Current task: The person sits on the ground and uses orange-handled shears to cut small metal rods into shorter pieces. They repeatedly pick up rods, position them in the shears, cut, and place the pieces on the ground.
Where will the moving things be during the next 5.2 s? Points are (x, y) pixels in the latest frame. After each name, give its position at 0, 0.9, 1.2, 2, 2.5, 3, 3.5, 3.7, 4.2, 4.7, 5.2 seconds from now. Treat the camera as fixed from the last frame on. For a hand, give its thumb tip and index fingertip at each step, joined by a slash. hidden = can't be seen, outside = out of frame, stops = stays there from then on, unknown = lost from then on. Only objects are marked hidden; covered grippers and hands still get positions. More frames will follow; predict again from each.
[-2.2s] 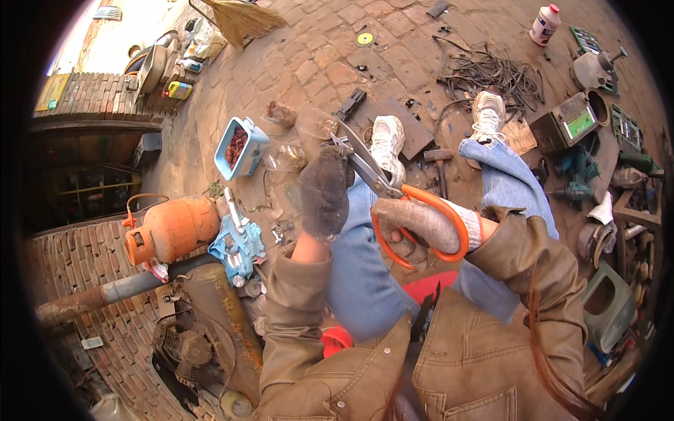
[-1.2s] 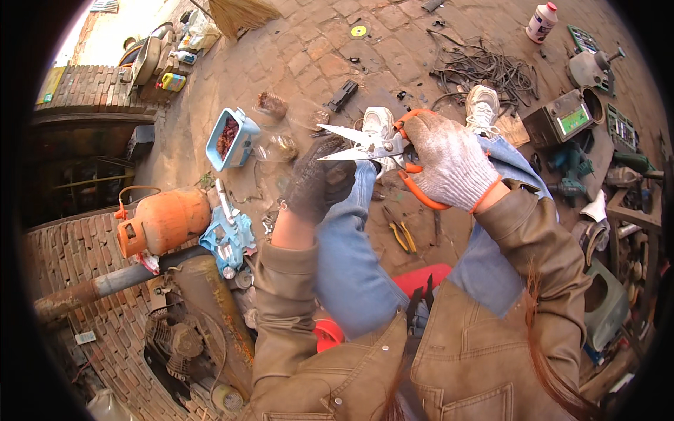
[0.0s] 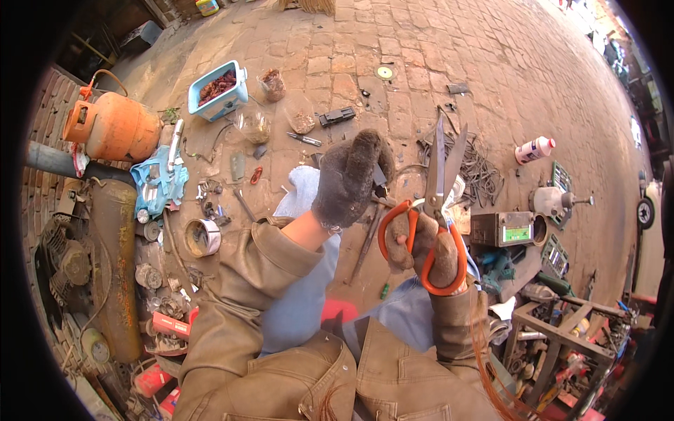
orange-handled shears: (433, 208) (389, 231) (393, 233) (398, 236) (405, 248) (384, 223) (390, 246) (394, 238) (394, 229) (396, 234) (389, 235)
small black plastic part with metal insert: (379, 181) hidden hidden hidden (351, 179) (344, 170) (337, 161) (346, 157) (359, 152) (367, 157) (360, 156)
left hand: (377, 136)/(388, 167) (355, 131)/(378, 157) (362, 133)/(378, 158) (372, 159)/(372, 162) (355, 130)/(347, 186) (355, 157)/(364, 174) (301, 123)/(327, 154) (331, 134)/(349, 146) (357, 152)/(348, 118) (366, 166)/(368, 127) (353, 130)/(365, 148)
right hand: (415, 233)/(399, 236) (385, 239)/(367, 266) (385, 241)/(368, 260) (394, 252)/(391, 274) (388, 256)/(387, 233) (386, 245)/(386, 219) (398, 282)/(385, 289) (399, 260)/(381, 280) (416, 237)/(378, 275) (398, 250)/(398, 276) (383, 250)/(392, 279)

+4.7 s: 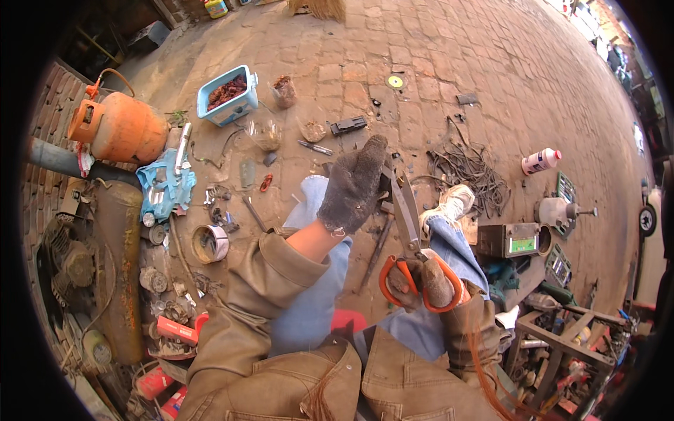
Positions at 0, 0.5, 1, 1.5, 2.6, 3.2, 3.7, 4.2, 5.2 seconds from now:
orange-handled shears: (415, 249) (409, 251) (411, 262) (404, 266) (404, 242) (373, 245) (340, 260) (339, 277) (362, 222)
small black plastic part with metal insert: (386, 173) (382, 173) (381, 203) (399, 206) hidden hidden hidden hidden hidden
left hand: (385, 181)/(389, 143) (377, 148)/(387, 165) (378, 181)/(378, 183) (391, 189)/(390, 191) (389, 194)/(371, 193) (366, 204)/(336, 197) (349, 205)/(320, 197) (356, 208)/(328, 201) (298, 155)/(321, 162)
right hand: (417, 266)/(415, 290) (403, 266)/(410, 293) (397, 269)/(403, 287) (397, 275)/(403, 276) (402, 263)/(416, 248) (372, 274)/(391, 247) (336, 288)/(357, 259) (342, 289)/(336, 299) (356, 251)/(391, 213)

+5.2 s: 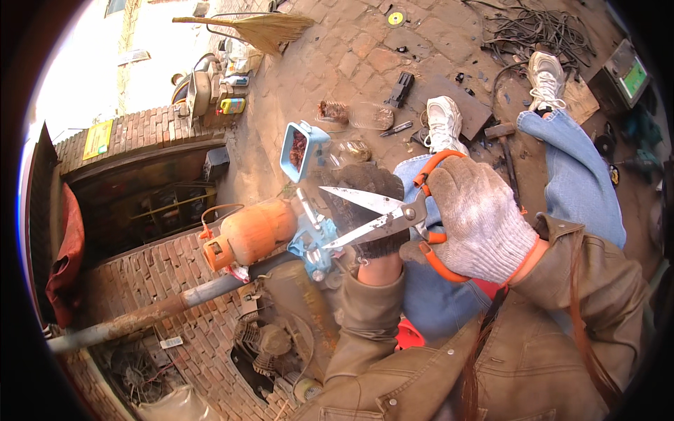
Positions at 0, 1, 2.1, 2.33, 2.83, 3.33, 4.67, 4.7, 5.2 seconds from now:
orange-handled shears: (413, 214) (446, 190) (476, 170) (473, 176) (456, 169) (443, 187) (467, 144) (473, 135) (499, 191)
small black plastic part with metal insert: hidden hidden (399, 170) (394, 161) hidden hidden hidden hidden (430, 186)
left hand: (331, 192)/(353, 182) (378, 155)/(399, 170) (395, 152)/(393, 202) (374, 144)/(397, 170) (380, 159)/(391, 146) (387, 164)/(384, 161) (355, 151)/(372, 184) (353, 148)/(370, 181) (408, 163)/(421, 171)
right hand: (430, 240)/(433, 185) (451, 217)/(460, 183) (453, 208)/(450, 188) (465, 198)/(458, 168) (457, 199)/(454, 162) (439, 217)/(454, 187) (450, 176)/(472, 162) (456, 163)/(481, 157) (476, 193)/(469, 171)

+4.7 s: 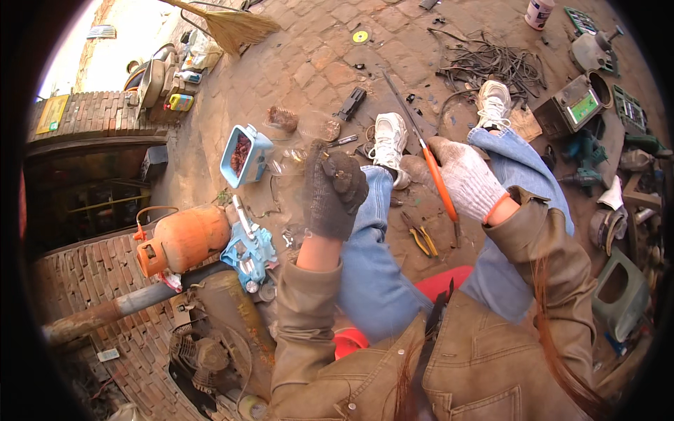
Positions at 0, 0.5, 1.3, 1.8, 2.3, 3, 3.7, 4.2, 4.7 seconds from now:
orange-handled shears: (423, 146) (443, 203) stops
small black plastic part with metal insert: hidden (347, 208) (363, 211) (312, 227) (270, 253) (228, 242) (241, 224) (408, 128) (429, 122)
left hand: (315, 143)/(329, 176) (371, 159)/(379, 170) (413, 205)/(405, 206) (420, 184)/(419, 178) (407, 168)/(406, 162) (413, 181)/(393, 152) (390, 161)/(369, 134) (292, 180)/(297, 166) (310, 198)/(304, 190)
right hand: (411, 166)/(432, 165) (425, 197)/(419, 178) (420, 240)/(408, 213) (426, 217)/(421, 202) (426, 187)/(421, 161) (434, 174)/(425, 145) (429, 146)/(425, 134) (432, 136)/(435, 135) (458, 177)/(461, 175)

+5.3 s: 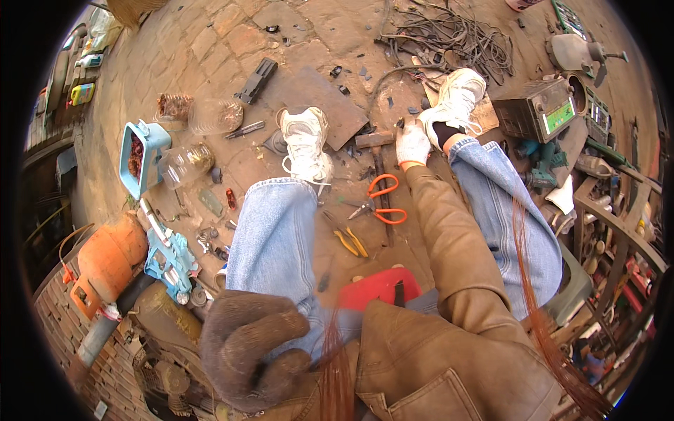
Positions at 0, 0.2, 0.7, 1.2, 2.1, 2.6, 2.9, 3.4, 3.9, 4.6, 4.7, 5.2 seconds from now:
orange-handled shears: (375, 204) (375, 204) (370, 216) (353, 240) stops
small black plastic part with metal insert: (400, 123) (357, 119) (330, 129) (328, 125) (331, 117) (347, 144) stops
hammer with dark handle: (380, 174) (380, 174) (380, 174) (380, 174) (380, 174) (380, 174) (380, 174) (375, 181) (355, 146) (346, 136) (351, 118) (344, 119)
left hand: (331, 366)/(298, 324) (338, 351)/(335, 316) (338, 352)/(330, 316) (336, 350)/(323, 316) (332, 351)/(336, 319) (347, 359)/(357, 330) (357, 373)/(357, 345) (366, 369)/(354, 348) (341, 369)/(327, 335) (315, 344)/(294, 312) (313, 344)/(294, 312) (307, 343)/(288, 313)
right hand: (403, 127)/(406, 121) (363, 126)/(370, 111) (379, 207)/(390, 202) (356, 129)/(363, 114) (337, 123)/(342, 113) (379, 176)/(396, 171) (377, 182)/(390, 177) (388, 183)/(372, 201) (364, 160)/(368, 164) (360, 144)/(365, 153) (368, 137)/(376, 149) (363, 133)/(367, 150)

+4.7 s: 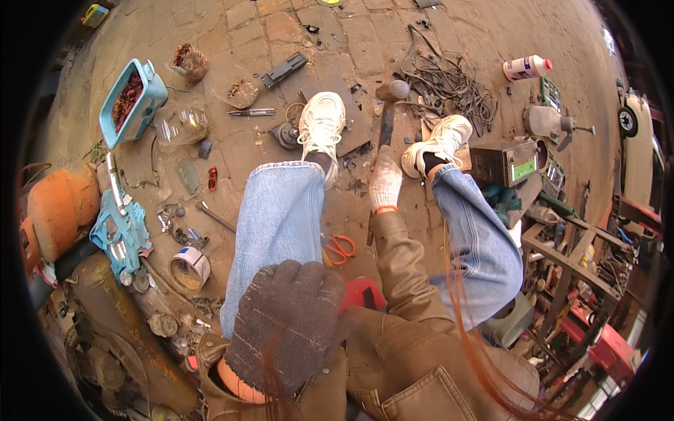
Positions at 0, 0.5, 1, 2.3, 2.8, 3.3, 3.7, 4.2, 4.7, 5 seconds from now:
small black plastic part with metal insert: (364, 148) (364, 148) (364, 148) (364, 148) (364, 148) (364, 148) (371, 149) (366, 130) outside outside
hammer with dark handle: (386, 128) (377, 128) (378, 144) (391, 150) (397, 150) (380, 172) (366, 210) stops
left hand: (345, 321)/(330, 286) (336, 321)/(321, 287) (329, 320)/(316, 283) (298, 292)/(285, 261) (292, 280)/(277, 252) (295, 277)/(277, 253) (293, 273)/(280, 245) (312, 249)/(295, 218) (417, 277)/(396, 267) (396, 268)/(392, 255)
right hand: (376, 151)/(375, 164) (372, 146)/(367, 164) (373, 164)/(363, 174) (380, 168)/(364, 177) (379, 166)/(360, 173) (374, 183)/(373, 195) (351, 151)/(365, 141) (347, 138)/(354, 131) (388, 302)/(393, 270) (410, 304)/(389, 278)

